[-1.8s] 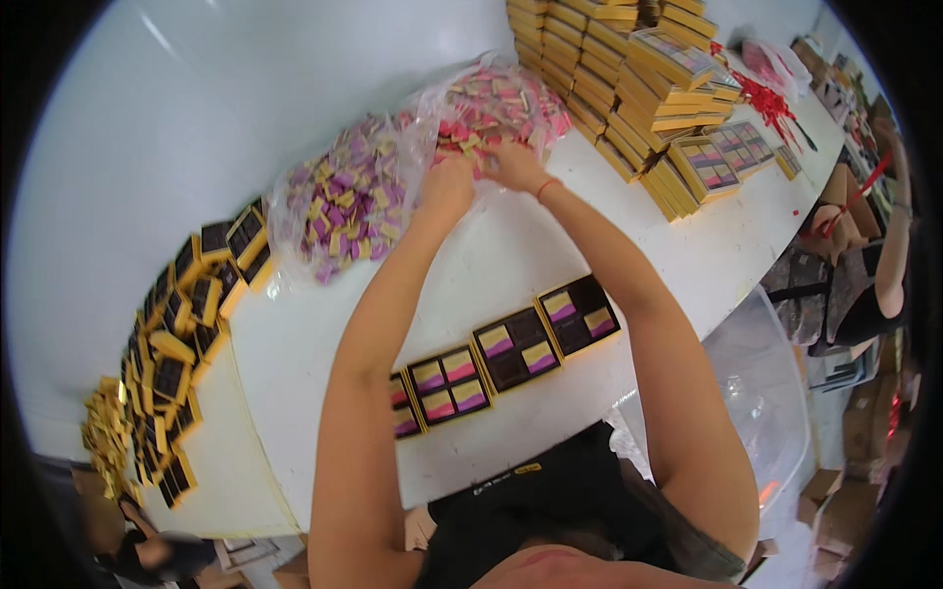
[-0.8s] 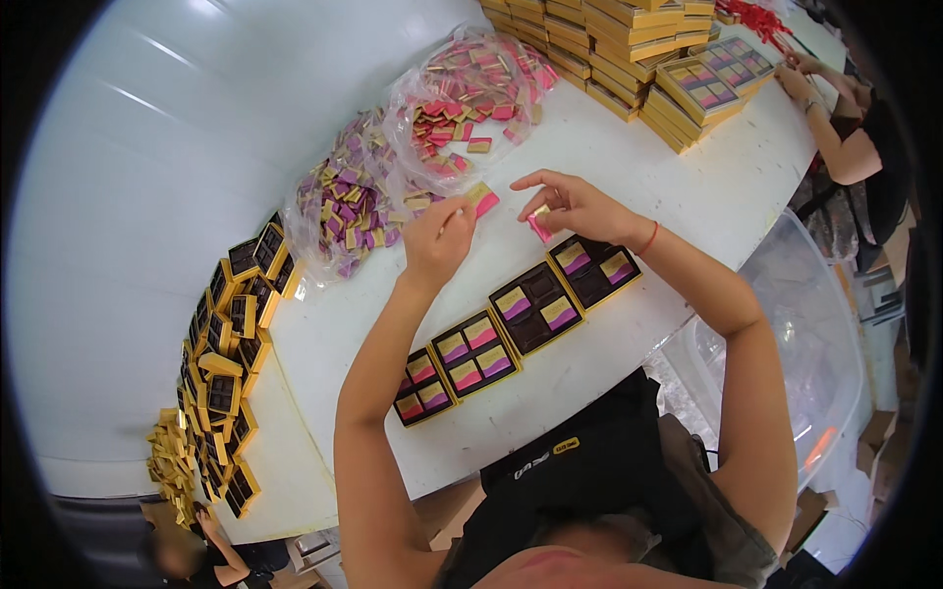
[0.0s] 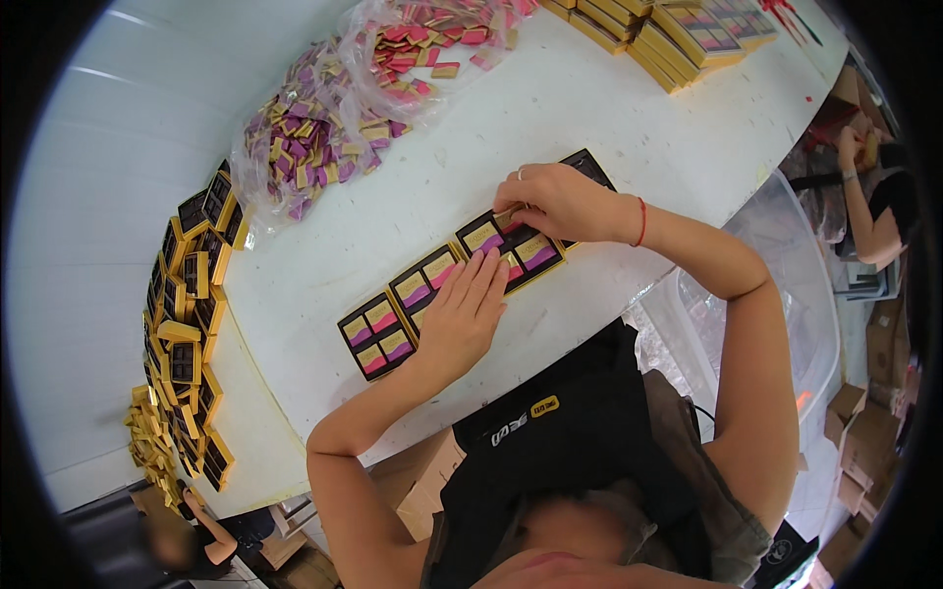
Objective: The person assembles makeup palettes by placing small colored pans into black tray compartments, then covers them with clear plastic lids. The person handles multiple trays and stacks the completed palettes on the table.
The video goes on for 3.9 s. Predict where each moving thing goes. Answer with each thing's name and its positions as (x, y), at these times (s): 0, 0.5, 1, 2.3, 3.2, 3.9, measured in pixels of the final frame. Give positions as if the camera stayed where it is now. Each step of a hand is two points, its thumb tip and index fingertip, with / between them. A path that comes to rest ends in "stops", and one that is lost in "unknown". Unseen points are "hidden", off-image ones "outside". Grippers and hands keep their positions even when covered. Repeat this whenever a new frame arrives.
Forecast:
pink and gold pan: (511, 215) (517, 226) (522, 238) stops
pink and gold pan: hidden hidden (422, 95) (561, 209) (577, 226) (577, 226)
pink and gold pan: hidden hidden (440, 57) (579, 178) stops
left hand: (498, 305)/(505, 265) (490, 237)/(490, 223) (428, 109)/(416, 95) (557, 203)/(552, 191) (561, 277)/(571, 213) (461, 305)/(455, 259)
right hand: (520, 217)/(502, 214) (516, 216)/(516, 215) (442, 72)/(439, 60) (589, 175)/(579, 163) (802, 376)/(802, 381) (821, 353)/(809, 360)

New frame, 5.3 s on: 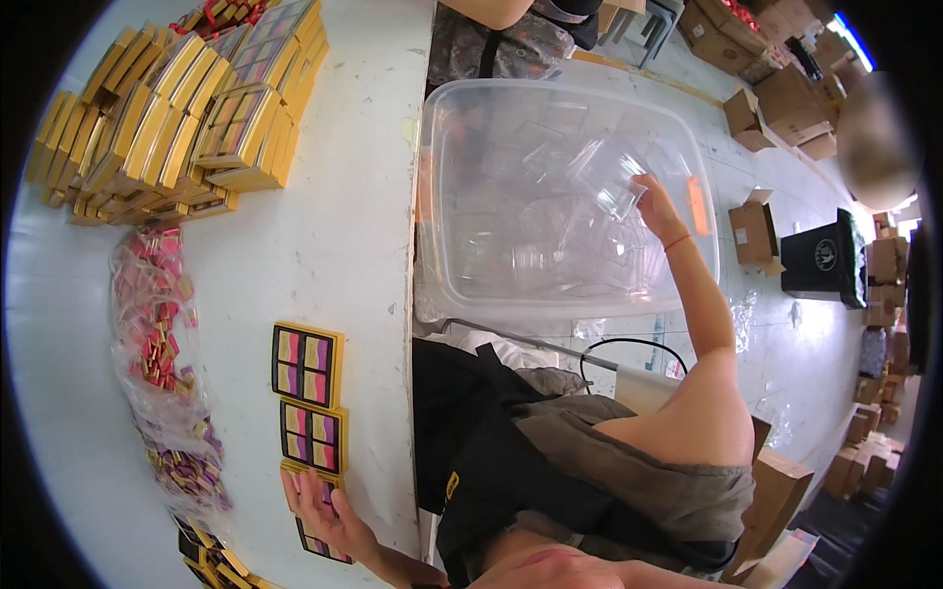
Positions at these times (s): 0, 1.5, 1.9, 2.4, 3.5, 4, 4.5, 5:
gold and black palette tray: (312, 437) (312, 437) (312, 437) (312, 437) (312, 437) (307, 437) (282, 422) (280, 380)
stack of clear plastic lids: (613, 177) outside (379, 584) (372, 565) (415, 517) (415, 553) (407, 544) (396, 548)
clear plastic lid: hidden (308, 369) (310, 356) (309, 350) hidden (271, 392) hidden hidden
clear plastic lid: hidden hidden hidden hidden (290, 495) (305, 443) (278, 425) (259, 425)
left hand: (330, 493)/(303, 473) outside outside outside/(344, 567) (385, 541)/(361, 497) (395, 582)/(359, 544) (384, 574)/(352, 532) (374, 566)/(347, 513)
right hand: (637, 180)/(637, 163) (358, 369)/(266, 379) (351, 360)/(275, 380) (353, 373)/(275, 367) (362, 502)/(237, 474) (346, 426)/(275, 448) (329, 419)/(245, 424) (442, 551)/(325, 528)

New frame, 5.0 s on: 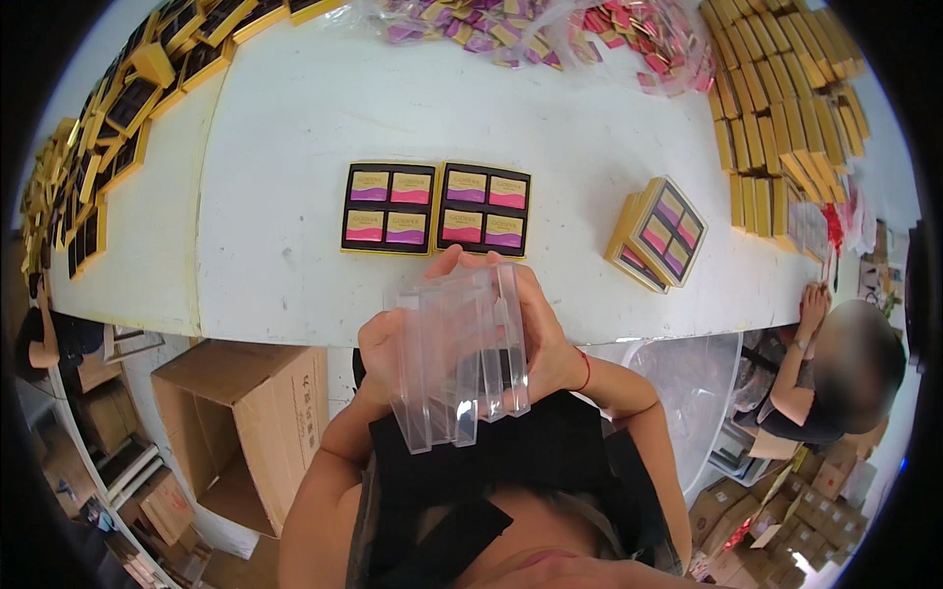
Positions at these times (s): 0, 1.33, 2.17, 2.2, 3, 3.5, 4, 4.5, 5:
gold and black palette tray: (387, 208) (387, 208) (387, 208) (387, 208) (387, 208) (387, 208) (387, 208) (379, 204) (362, 208)
gold and black palette tray: (485, 209) (497, 219) (687, 231) stops
stack of clear plastic lids: (457, 353) (369, 352) (446, 326) (444, 327) (315, 297) (357, 277) (351, 300) (246, 247) (278, 221)
clear plastic lid: hidden (496, 219) (690, 231) stops
clear plastic lid: hidden hidden hidden hidden (365, 213) (521, 187) (426, 220) (379, 204) (361, 208)
left hand: (383, 307)/(446, 252) (324, 309)/(355, 261) (380, 280)/(437, 255) (381, 280)/(437, 257) (269, 292)/(281, 280) (319, 271)/(333, 237) (329, 312)/(303, 250) (222, 278)/(196, 241) (240, 212)/(208, 177)
right hand: (484, 421)/(494, 255) (498, 267)/(487, 191) (459, 407)/(472, 233) (455, 407)/(462, 234) (405, 254)/(373, 166) (505, 229)/(542, 146) (424, 270)/(422, 178) (404, 247)/(353, 181) (373, 252)/(342, 178)

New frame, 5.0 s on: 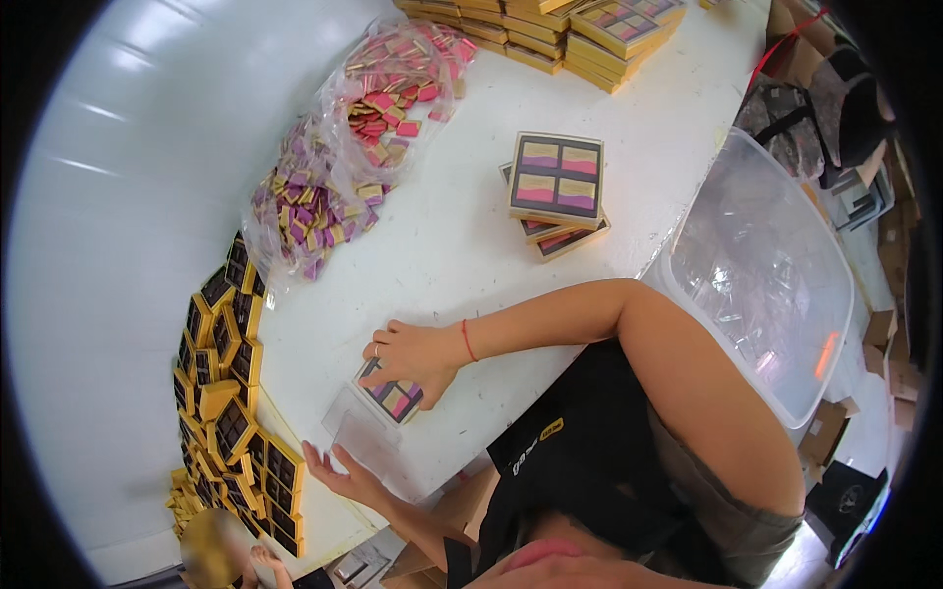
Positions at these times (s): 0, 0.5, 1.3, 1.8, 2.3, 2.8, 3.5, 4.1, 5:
gold and black palette tray: (392, 387) (467, 342) (535, 184) (610, 107) outside outside hidden hidden hidden
gold and black palette tray: (557, 177) (557, 177) (547, 234) (570, 59) outside outside hidden hidden hidden
gold and black palette tray: (545, 222) (545, 222) (564, 241) (587, 77) outside outside hidden hidden hidden
gold and black palette tray: (567, 240) (567, 240) (564, 252) (590, 102) outside outside hidden hidden hidden
stack of clear plastic lids: (362, 430) (362, 431) (362, 431) (362, 431) (362, 431) (362, 431) (362, 415) (516, 239) hidden
clear plastic lid: (392, 387) (467, 342) (536, 184) (611, 106) outside outside hidden hidden hidden
gold and black palette tray: hidden hidden hidden hidden hidden hidden (280, 465) (281, 465) (475, 291)
left hand: (337, 443)/(303, 440) (439, 347)/(425, 321) (470, 207)/(493, 184) (551, 116)/(571, 97) outside outside (374, 427)/(344, 428) (312, 450)/(285, 454) (275, 427)/(270, 427)
right hand: (424, 402)/(365, 383) (489, 388)/(455, 315) (596, 180)/(580, 141) (655, 121)/(623, 91) outside outside (440, 385)/(385, 342) (538, 225)/(520, 186) (509, 315)/(457, 283)

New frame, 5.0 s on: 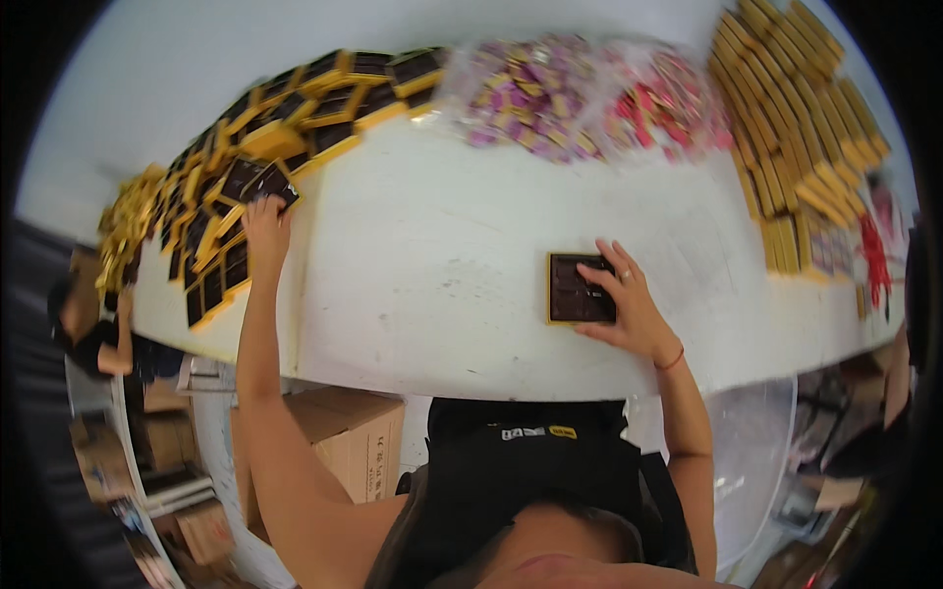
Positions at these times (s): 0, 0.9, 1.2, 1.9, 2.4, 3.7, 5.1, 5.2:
gold and black palette tray: (582, 289) (599, 293) (592, 295) (605, 293) (603, 293) (652, 299) stops
gold and black palette tray: (270, 188) (586, 294) stops
gold and black palette tray: hidden (270, 179) (395, 258) (513, 293) stops
gold and black palette tray: hidden hidden hidden hidden (380, 302) (436, 292) stops
purple and gold pan: hidden hidden hidden hidden hidden (488, 105) (411, 274) (416, 277)
purple and gold pan: hidden hidden hidden hidden hidden (520, 124) (445, 290) (443, 301)
left hand: (291, 213)/(286, 209) (289, 208)/(275, 199) (417, 298)/(398, 290) (346, 261)/(310, 227) (387, 349)/(374, 309) (505, 120)/(483, 95) (435, 309)/(417, 272) (432, 326)/(425, 270)
right hand: (582, 327)/(580, 271) (591, 318)/(605, 262) (581, 335)/(592, 267) (592, 332)/(610, 261) (590, 335)/(607, 266) (519, 132)/(534, 126) (461, 299)/(457, 288) (463, 306)/(456, 295)

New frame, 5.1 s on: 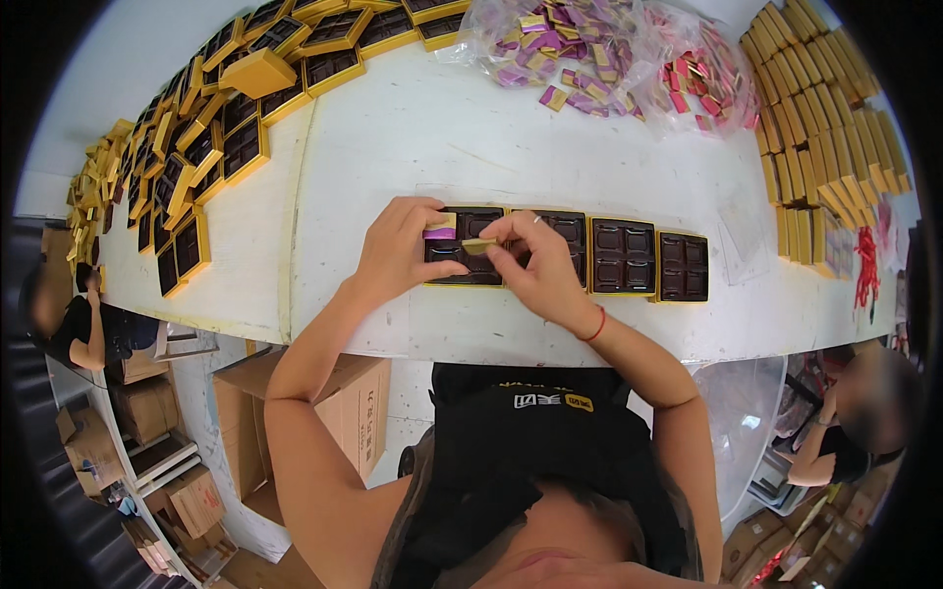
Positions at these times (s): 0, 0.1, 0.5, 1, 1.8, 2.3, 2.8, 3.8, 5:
purple and gold pan: (479, 244) (474, 257) (476, 267) stops
purple and gold pan: hidden hidden hidden hidden (560, 179) (530, 231) (548, 239) stops
purple and gold pan: hidden hidden hidden (548, 96) (596, 259) (584, 267) (582, 274) (587, 276) hidden
purple and gold pan: hidden hidden hidden hidden hidden hidden hidden (568, 112) (605, 251)
purple and gold pan: hidden hidden hidden hidden hidden hidden hidden (647, 143) (627, 284)
left hand: (456, 263)/(439, 221) (450, 282)/(448, 219) (458, 297)/(455, 226) (536, 52)/(539, 38) (550, 182)/(542, 154) (517, 244)/(520, 225) (517, 269)/(532, 237) (569, 115)/(573, 94) (583, 309)/(612, 242)
right hand: (493, 255)/(490, 243) (493, 263)/(488, 250) (494, 282)/(488, 268) (552, 100)/(563, 91) (570, 261)/(569, 254) (568, 277)/(562, 263) (553, 321)/(566, 268) (642, 150)/(640, 121) (619, 324)/(636, 287)

